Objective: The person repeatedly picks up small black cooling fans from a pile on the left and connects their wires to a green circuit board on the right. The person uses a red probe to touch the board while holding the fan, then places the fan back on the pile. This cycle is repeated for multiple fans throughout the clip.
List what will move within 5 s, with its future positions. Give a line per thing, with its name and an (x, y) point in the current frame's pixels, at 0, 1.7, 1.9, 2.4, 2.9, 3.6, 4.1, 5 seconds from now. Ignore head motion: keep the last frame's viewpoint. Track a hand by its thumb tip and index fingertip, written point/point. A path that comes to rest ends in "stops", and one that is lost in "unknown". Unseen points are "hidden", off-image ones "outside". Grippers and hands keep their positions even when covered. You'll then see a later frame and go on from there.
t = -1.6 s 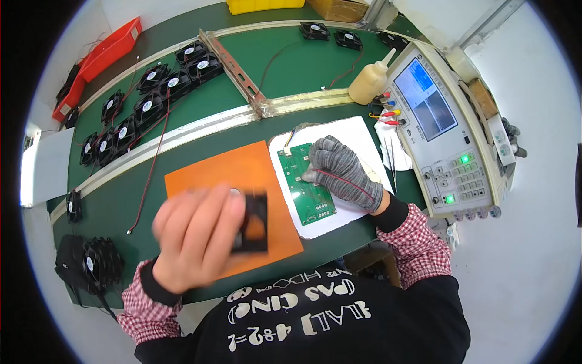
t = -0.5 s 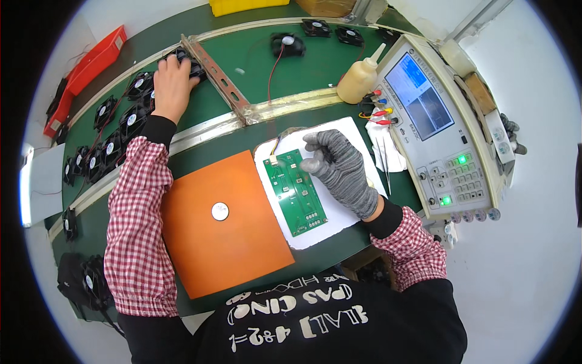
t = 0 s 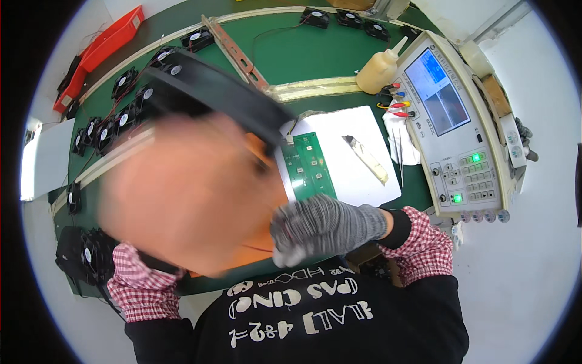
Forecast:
small black cooling fan: (218, 100) (289, 55) (311, 18) stops
small black cooling fan: (164, 71) (164, 71) (193, 61) (226, 157) (236, 208) (238, 203) (239, 203) (187, 316)
left hand: (229, 162)/(205, 161) (268, 101)/(250, 52) (217, 63)/(210, 53) (232, 196)/(220, 186) (239, 212)/(226, 182) (255, 233)/(248, 166) (254, 233)/(246, 167) (218, 302)/(182, 263)
right hand: (292, 267)/(274, 253) (318, 165)/(316, 158) (316, 158)/(317, 146) (303, 266)/(281, 246) (314, 164)/(310, 158) (320, 165)/(314, 164) (319, 169)/(310, 167) (313, 167)/(310, 162)

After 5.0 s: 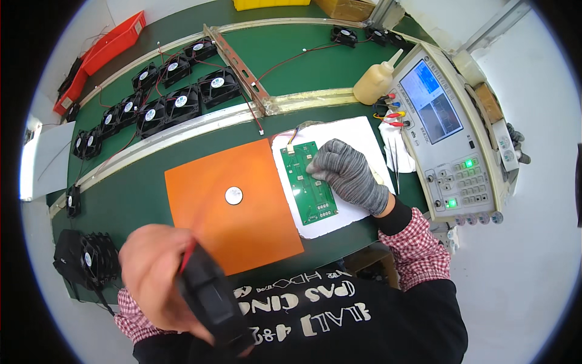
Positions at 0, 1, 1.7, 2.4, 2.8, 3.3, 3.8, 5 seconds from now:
small black cooling fan: (214, 298) (323, 35) stops
small black cooling fan: (219, 86) hidden (244, 193) (243, 198) (165, 278) (278, 46) (333, 33) (333, 33)
small black cooling fan: (183, 103) (183, 103) (183, 103) (183, 103) (183, 103) (236, 168) (311, 247) (252, 295)
left hand: (229, 297)/(199, 257) (182, 193)/(207, 173) (256, 223)/(244, 162) (252, 223)/(243, 167) (165, 305)/(225, 295) (266, 101)/(237, 30) (281, 262)/(310, 255) (241, 290)/(230, 260)
right hand: (316, 175)/(313, 170) (330, 175)/(318, 165) (316, 174)/(318, 168) (313, 176)/(315, 166) (314, 175)/(317, 169) (322, 166)/(323, 160) (313, 203)/(295, 185) (315, 175)/(310, 169)

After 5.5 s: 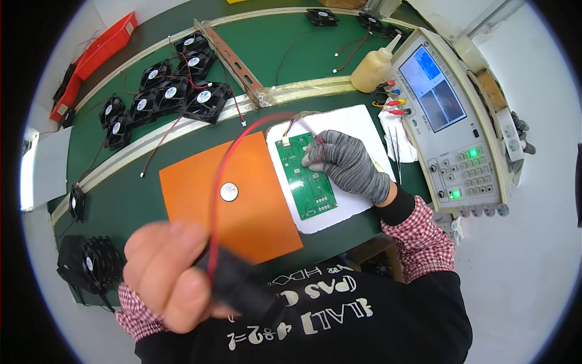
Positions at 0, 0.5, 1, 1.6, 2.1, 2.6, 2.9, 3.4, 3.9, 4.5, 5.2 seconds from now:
small black cooling fan: (241, 287) (287, 25) (287, 25) (287, 25) (287, 25) (287, 25) (287, 25) hidden hidden hidden hidden
small black cooling fan: (206, 101) (242, 114) (135, 131) (239, 196) (160, 285) (297, 138) (287, 25) stops
small black cooling fan: (172, 94) (172, 94) (172, 94) (172, 94) (172, 94) (172, 94) (207, 87) (245, 131) (255, 152) (183, 176) (230, 209)
left hand: (244, 294)/(204, 239) (236, 151)/(233, 144) (155, 172)/(152, 165) (252, 222)/(243, 160) (166, 311)/(233, 307) (266, 158)/(268, 107) (217, 105)/(209, 61) (257, 197)/(250, 135) (248, 182)/(260, 123) (184, 194)/(168, 162) (236, 231)/(221, 196)
right hand: (312, 169)/(309, 162) (318, 162)/(317, 137) (323, 147)/(317, 141) (313, 167)/(314, 160) (309, 170)/(317, 161) (313, 167)/(316, 160) (321, 149)/(326, 139) (317, 160)/(300, 141) (325, 162)/(318, 134) (319, 155)/(315, 146) (315, 167)/(306, 160)

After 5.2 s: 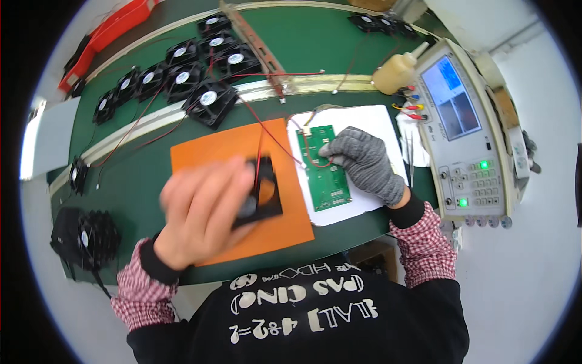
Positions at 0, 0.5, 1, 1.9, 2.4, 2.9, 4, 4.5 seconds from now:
small black cooling fan: (250, 193) (171, 293) (365, 15) stops
small black cooling fan: (210, 101) (210, 101) (219, 94) (234, 169) (247, 182) (173, 275) (339, 12) (339, 12)
small black cooling fan: (237, 61) (237, 61) (237, 61) (237, 61) (237, 61) (237, 61) (158, 131) (257, 177)
left hand: (249, 218)/(241, 178) (179, 285)/(224, 265) (238, 114)/(208, 82) (209, 169)/(238, 149) (257, 207)/(248, 148) (208, 264)/(183, 191) (152, 180)/(151, 174) (239, 189)/(238, 155)
right hand: (331, 160)/(324, 153) (331, 160)/(328, 155) (339, 146)/(340, 135) (333, 153)/(331, 146) (331, 160)/(331, 150) (329, 161)/(336, 154) (340, 156)/(332, 148) (331, 157)/(327, 146)

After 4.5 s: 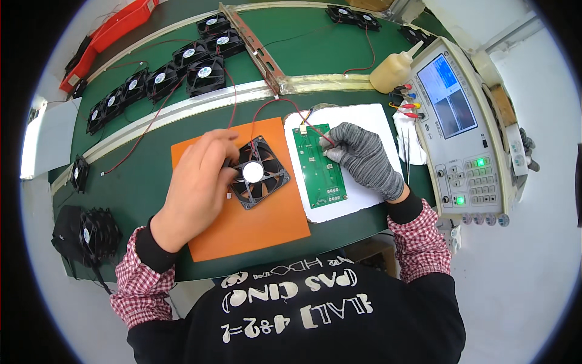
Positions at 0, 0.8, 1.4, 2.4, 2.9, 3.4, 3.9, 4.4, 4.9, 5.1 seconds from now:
small black cooling fan: (256, 172) (134, 235) (358, 12) stops
small black cooling fan: (206, 76) (206, 76) (203, 75) (240, 175) (248, 174) (249, 189) (220, 268) (330, 9) stops
small black cooling fan: (224, 43) (224, 43) (224, 43) (224, 43) (224, 43) (224, 43) (224, 43) (224, 43) (337, 136) (118, 88)
left hand: (238, 184)/(237, 151) (196, 250)/(210, 212) (207, 80)/(204, 72) (218, 186)/(215, 160) (260, 210)/(247, 141) (258, 214)/(248, 165) (208, 257)/(213, 205) (280, 39)/(264, 1) (313, 150)/(301, 76) (137, 84)/(89, 78)
right hand: (329, 154)/(324, 144) (329, 157)/(324, 149) (342, 135)/(342, 124) (331, 155)/(327, 147) (330, 157)/(327, 149) (331, 156)/(326, 148) (328, 159)/(327, 151) (334, 146)/(337, 131) (320, 185)/(313, 134) (323, 212)/(309, 194)

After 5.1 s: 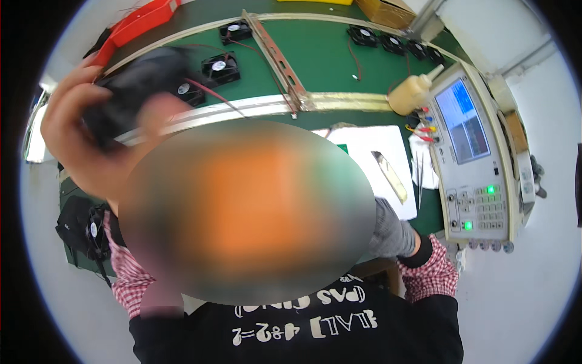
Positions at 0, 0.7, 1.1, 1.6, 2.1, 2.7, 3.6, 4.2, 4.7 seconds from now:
small black cooling fan: (136, 94) (275, 201) (260, 315) (276, 262) (346, 31) stops
small black cooling fan: (220, 67) (220, 67) (220, 67) (220, 67) (263, 72) (174, 125) (266, 189) (249, 307) (246, 265)
left hand: (157, 92)/(105, 82) (281, 236)/(275, 168) (229, 353)/(262, 266) (268, 283)/(220, 231) (270, 88)/(263, 52) (192, 150)/(169, 92) (270, 220)/(272, 160) (244, 308)/(256, 267) (268, 270)/(223, 214)
right hand: (336, 234)/(323, 215) (342, 178)/(344, 171) (341, 180)/(343, 172) (337, 179)/(341, 172) (355, 167)/(362, 148) (351, 166)/(349, 157) (333, 184)/(345, 169) (334, 184)/(346, 176) (333, 183)/(348, 176)

